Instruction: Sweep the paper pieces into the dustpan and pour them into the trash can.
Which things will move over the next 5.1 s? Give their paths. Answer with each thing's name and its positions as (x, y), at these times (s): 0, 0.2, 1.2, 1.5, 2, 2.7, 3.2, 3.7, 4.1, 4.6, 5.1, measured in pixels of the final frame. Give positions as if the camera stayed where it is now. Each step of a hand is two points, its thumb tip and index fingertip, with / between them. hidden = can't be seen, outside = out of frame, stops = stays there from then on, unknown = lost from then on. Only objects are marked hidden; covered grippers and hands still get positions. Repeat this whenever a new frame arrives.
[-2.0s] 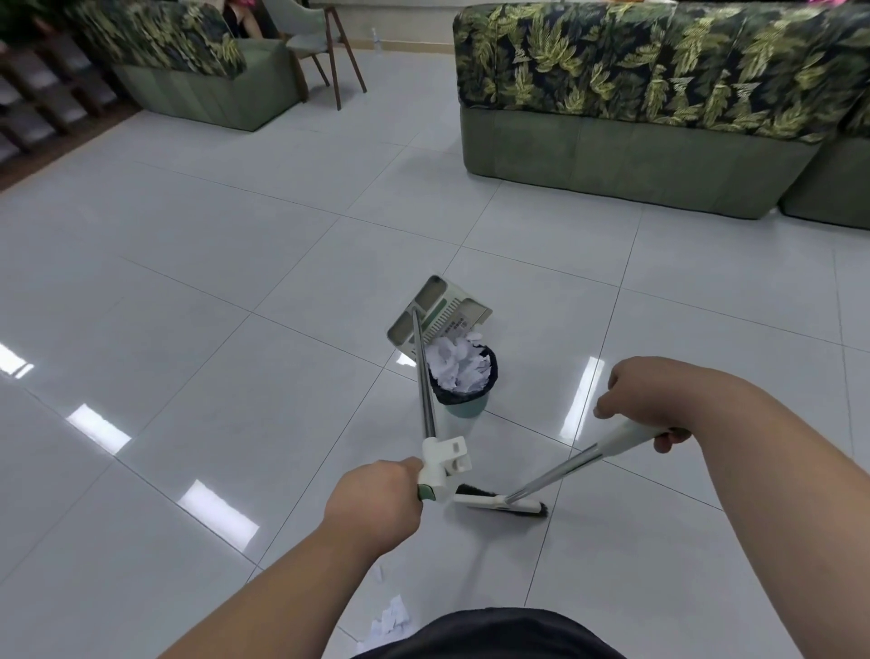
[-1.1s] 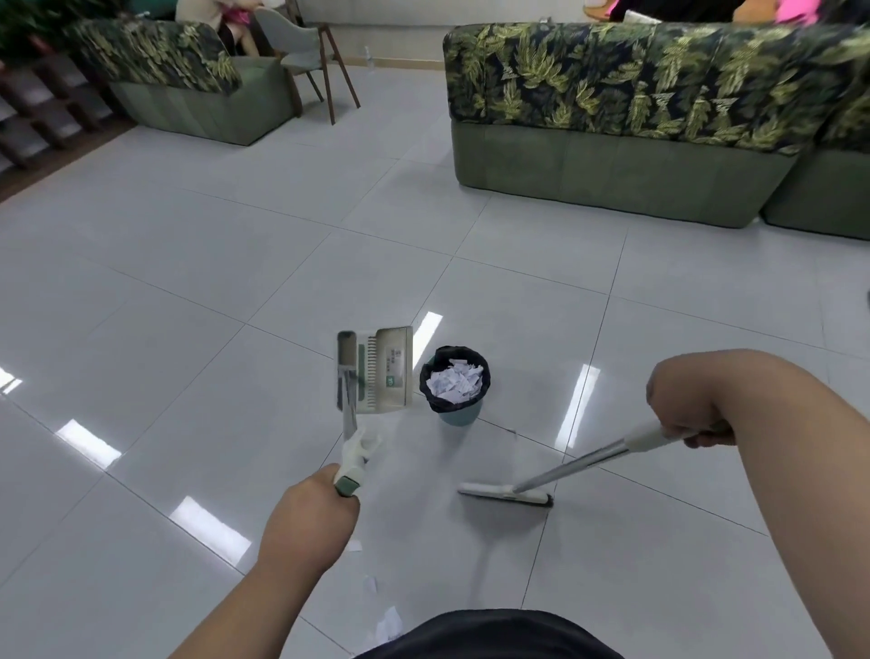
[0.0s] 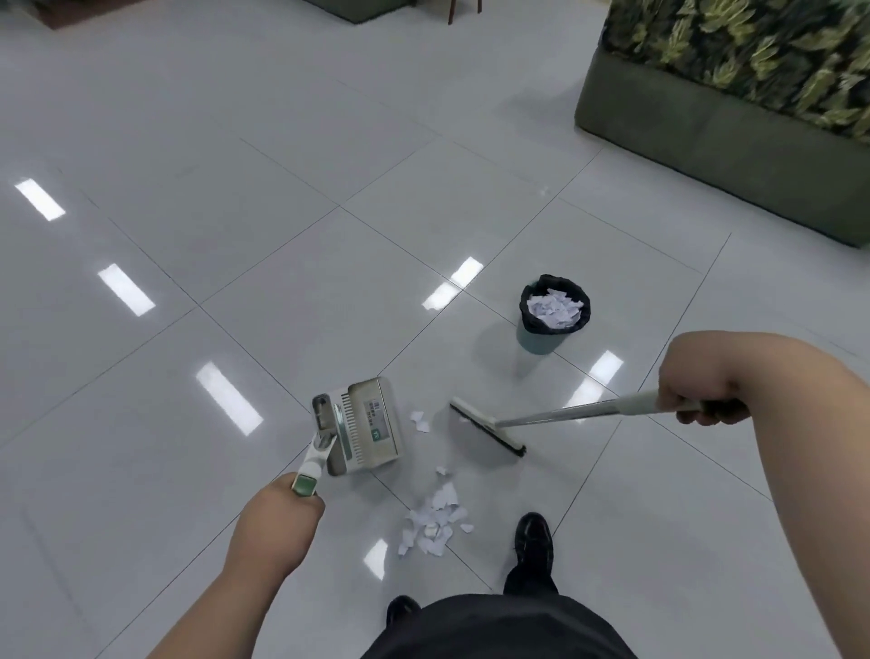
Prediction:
long-handled white and green dustpan: (353, 428) (293, 471) outside outside outside outside outside outside outside outside (601, 522)
broom with green-tipped handle: (564, 414) (485, 437) (593, 658) outside outside outside outside outside outside outside outside
pile of white paper scraps: (435, 520) (435, 520) outside (443, 582) (443, 582) outside outside outside outside hidden hidden
left hand: (296, 505)/(297, 512) (238, 559)/(238, 565) outside outside outside outside outside outside outside outside (503, 548)/(503, 552)
right hand: (691, 403)/(688, 410) (603, 418)/(604, 435) (774, 658)/(757, 652) outside outside outside outside outside outside outside (832, 509)/(836, 479)

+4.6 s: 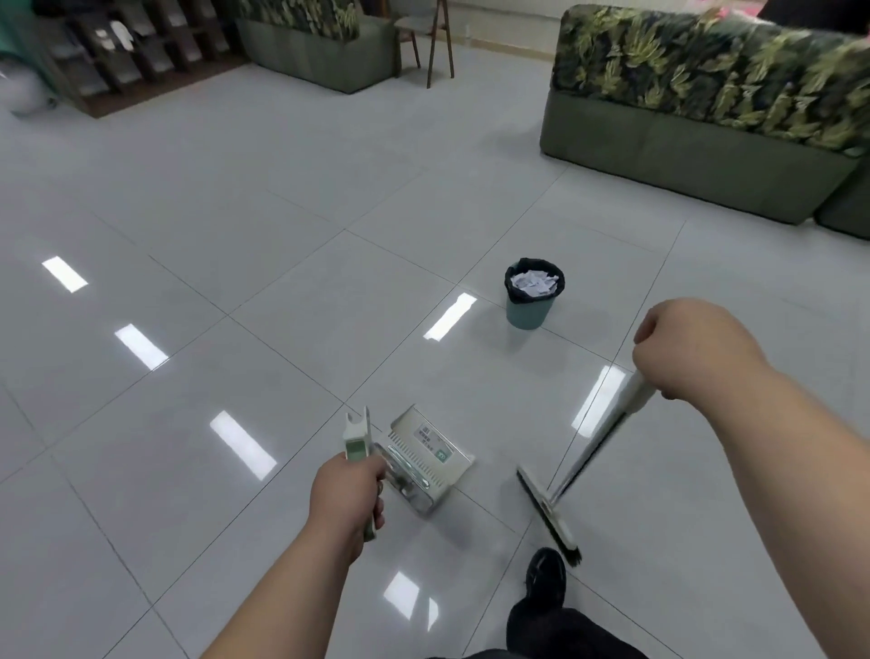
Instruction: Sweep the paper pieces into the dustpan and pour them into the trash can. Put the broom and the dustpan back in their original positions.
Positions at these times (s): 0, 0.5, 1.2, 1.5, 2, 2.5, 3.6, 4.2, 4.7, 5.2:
long-handled white and green dustpan: (421, 459) (539, 284) (525, 159) (514, 121) (547, 143) (580, 153) (586, 136) (512, 164) (487, 206) (475, 185)
broom with green-tipped handle: (587, 455) (668, 345) (614, 244) (603, 229) (608, 220) (660, 230) (669, 226) (640, 206) (538, 96) (510, 72)
pile of white paper scraps: hidden hidden hidden (525, 118) (559, 159) (583, 172) (533, 280) stops
left hand: (378, 476)/(376, 472) (479, 295)/(479, 295) (481, 175)/(480, 167) (474, 148)/(474, 142) (517, 194)/(518, 191) (536, 205)/(536, 203) (521, 190)/(525, 179) (462, 183)/(460, 179) (446, 185)/(450, 188) (454, 178)/(453, 177)
right hand: (670, 356)/(643, 351) (673, 256)/(678, 245) (616, 190)/(622, 189) (597, 183)/(604, 180) (613, 169)/(617, 169) (645, 177)/(653, 174) (647, 173)/(657, 170) (614, 160)/(622, 160) (518, 40)/(530, 48) outside

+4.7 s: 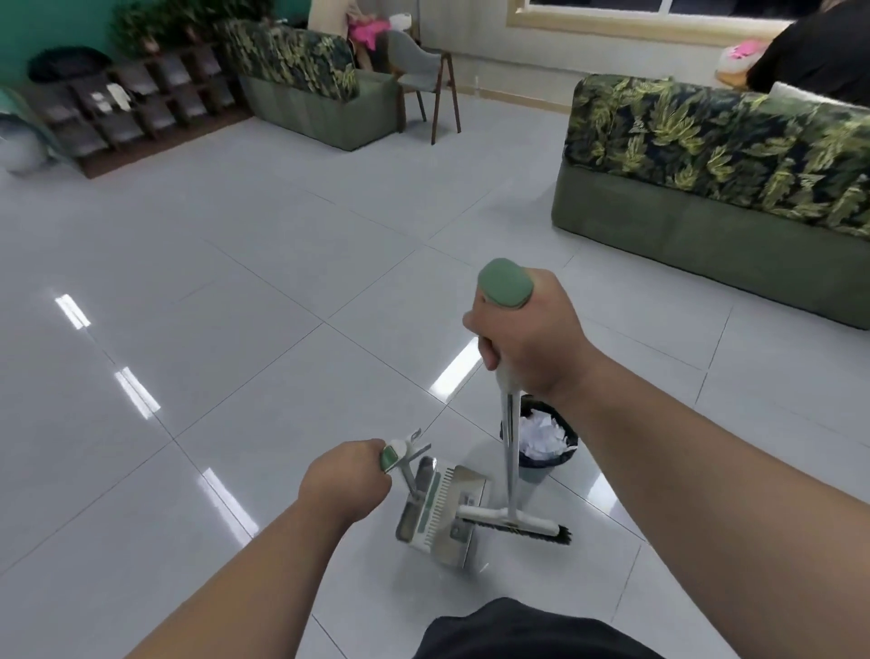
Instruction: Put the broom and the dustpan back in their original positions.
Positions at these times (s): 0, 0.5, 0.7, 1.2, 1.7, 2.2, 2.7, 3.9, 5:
long-handled white and green dustpan: (439, 510) (421, 468) (422, 476) (418, 490) (393, 505) (372, 511) (369, 515) (363, 506) (363, 500)
broom with green-tipped handle: (511, 442) (448, 402) (449, 390) (424, 417) (382, 441) (351, 448) (335, 455) (336, 421) (349, 418)
left hand: (371, 471)/(380, 470) (388, 449)/(385, 451) (380, 452)/(380, 453) (381, 459)/(380, 467) (373, 481)/(377, 484) (357, 473)/(358, 474) (356, 485)/(355, 479) (343, 470)/(353, 473) (338, 466)/(344, 468)
right hand: (472, 320)/(498, 329) (420, 220)/(443, 257) (428, 186)/(451, 217) (409, 261)/(436, 292) (357, 384)/(390, 401) (308, 390)/(340, 406) (298, 398)/(331, 406) (309, 424)/(342, 427) (317, 429)/(339, 431)

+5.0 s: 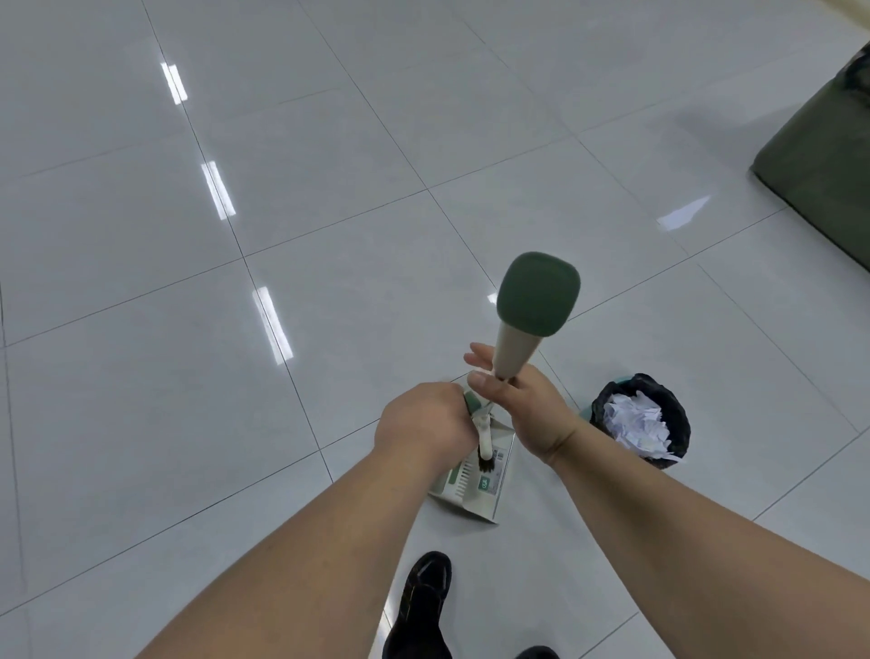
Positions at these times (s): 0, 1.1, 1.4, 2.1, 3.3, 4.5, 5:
long-handled white and green dustpan: (476, 476) (470, 461) stops
broom with green-tipped handle: (506, 367) (517, 383) stops
teal trash can with black liner: (640, 421) (640, 421) (640, 421) (640, 421) (640, 421) (645, 382) (720, 404)
pile of white paper scraps: (638, 424) (638, 424) (638, 424) (638, 424) (638, 424) (637, 386) (703, 409)
left hand: (454, 413)/(459, 419) (490, 450)/(471, 398) (580, 518)/(556, 462) (728, 524)/(694, 471) (629, 452)/(605, 432) (613, 416)/(606, 410) (677, 462)/(663, 451)
right hand: (465, 373)/(472, 369) (651, 489)/(634, 448) (730, 544)/(704, 502) outside/(865, 558) (694, 468)/(691, 467) (718, 408)/(710, 402) (780, 410)/(766, 415)

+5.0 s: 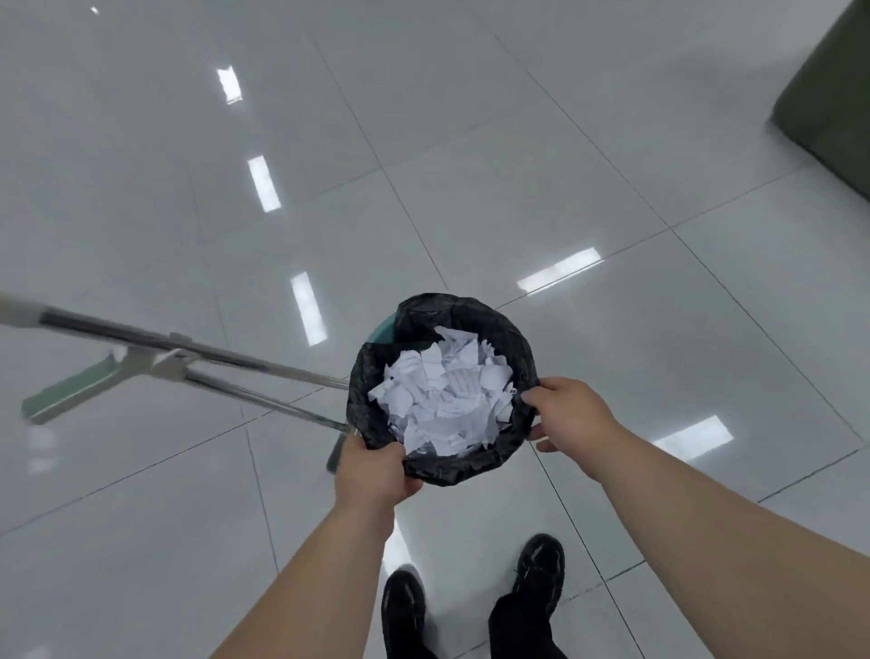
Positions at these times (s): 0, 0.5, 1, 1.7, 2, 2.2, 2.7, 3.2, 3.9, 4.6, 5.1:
teal trash can with black liner: (443, 389) outside hidden hidden hidden hidden hidden hidden hidden outside outside
pile of white paper scraps: (444, 394) outside hidden hidden hidden hidden hidden hidden hidden outside outside
left hand: (401, 452)/(395, 439) outside unknown
right hand: (530, 400)/(518, 405) outside outside unknown

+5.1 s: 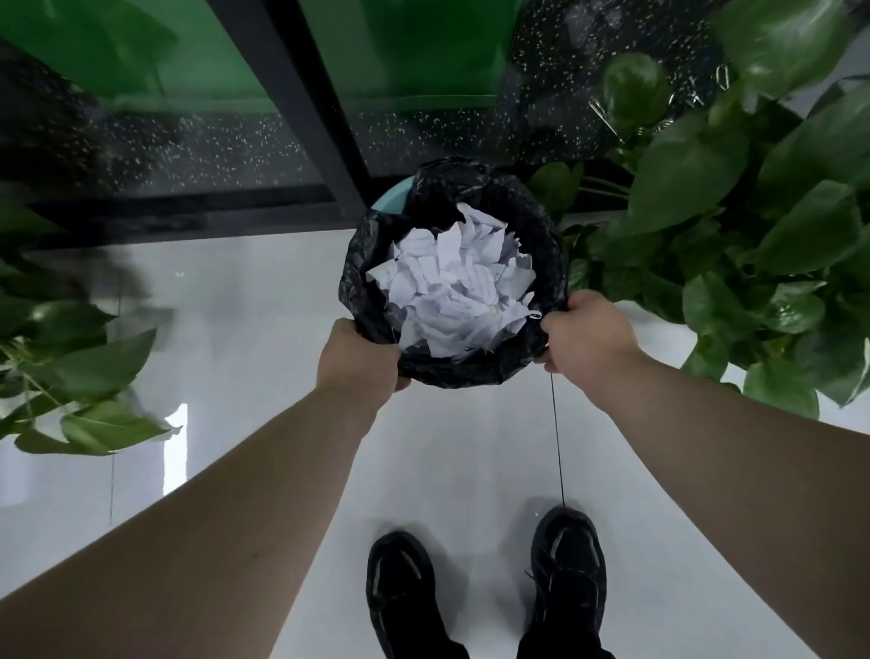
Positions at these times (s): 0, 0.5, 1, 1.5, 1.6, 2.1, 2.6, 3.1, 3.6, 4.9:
teal trash can with black liner: (455, 273) (460, 260) (476, 123) (476, 123) (476, 123) hidden hidden hidden hidden hidden
pile of white paper scraps: (457, 283) (461, 268) (501, 85) (501, 85) (501, 85) hidden hidden hidden hidden hidden
left hand: (403, 339)/(385, 334) (404, 323)/(393, 310) (387, 308)/(329, 284) unknown
right hand: (551, 326)/(546, 324) (554, 307)/(546, 303) (588, 267)/(589, 280) unknown

